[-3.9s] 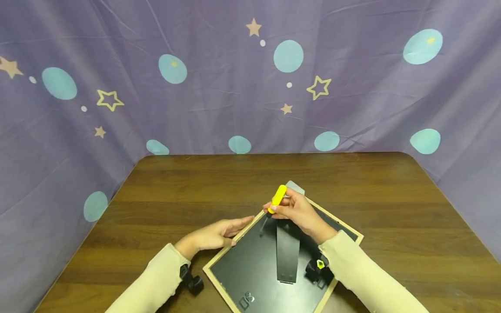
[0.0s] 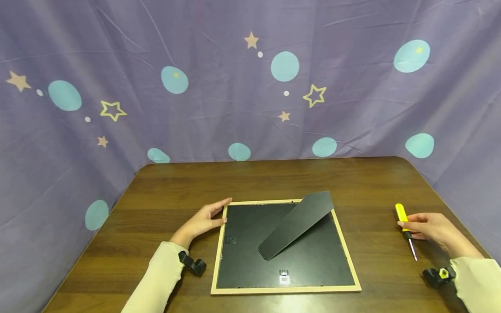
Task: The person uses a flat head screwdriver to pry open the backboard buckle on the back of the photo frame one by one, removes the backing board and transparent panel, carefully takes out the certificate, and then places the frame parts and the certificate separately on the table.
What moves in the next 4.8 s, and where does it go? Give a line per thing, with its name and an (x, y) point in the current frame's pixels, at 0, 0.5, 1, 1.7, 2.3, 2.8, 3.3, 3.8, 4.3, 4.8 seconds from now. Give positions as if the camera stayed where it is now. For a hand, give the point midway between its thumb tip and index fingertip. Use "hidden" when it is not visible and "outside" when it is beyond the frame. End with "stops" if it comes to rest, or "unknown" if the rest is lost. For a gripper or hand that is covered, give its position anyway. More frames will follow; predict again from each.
right hand: (398, 223) (396, 227) (402, 217) (351, 207) (300, 215) (298, 221) (304, 216) stops

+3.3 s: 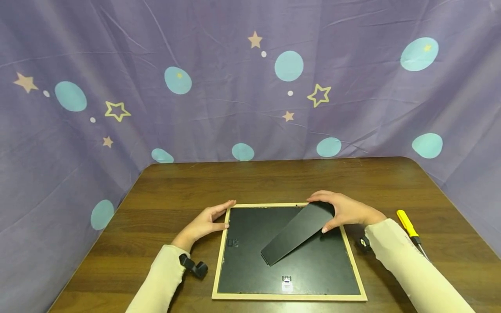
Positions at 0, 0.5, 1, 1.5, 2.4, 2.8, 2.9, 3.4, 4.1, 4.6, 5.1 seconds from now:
black backing board with stand: (287, 250) (287, 250) (286, 250) (286, 250) (284, 247) (284, 246) (284, 245) (284, 238) (280, 225) (281, 246) (278, 248)
right hand: (308, 217) (306, 218) (306, 218) (305, 216) (308, 213) (309, 211) (309, 210) (315, 202) (324, 193) (307, 212) (303, 220)

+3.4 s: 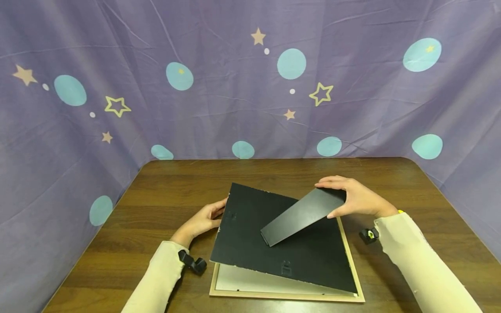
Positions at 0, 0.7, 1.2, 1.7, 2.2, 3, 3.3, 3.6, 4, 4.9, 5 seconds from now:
black backing board with stand: (285, 237) (281, 223) (282, 244) (278, 246) (280, 247) (279, 244) (286, 247) (286, 247) (285, 253) (286, 261) (287, 261)
right hand: (316, 201) (326, 191) (308, 210) (303, 218) (296, 225) (299, 220) (302, 222) (303, 222) (299, 229) (297, 235) (298, 236)

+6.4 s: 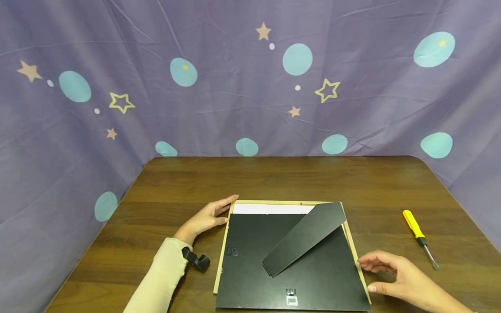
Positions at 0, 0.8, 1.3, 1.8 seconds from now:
right hand: (359, 273) (368, 307) (365, 301) unknown

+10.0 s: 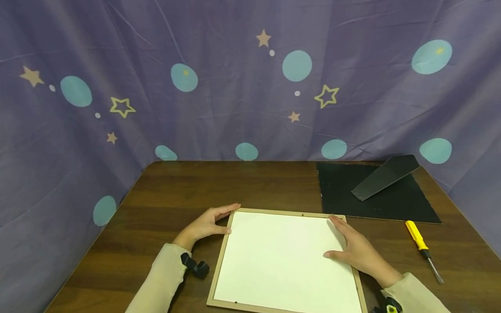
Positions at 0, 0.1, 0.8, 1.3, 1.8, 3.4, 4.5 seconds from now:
right hand: (320, 235) (320, 235) (320, 240) (319, 238) (322, 230) (337, 237) unknown

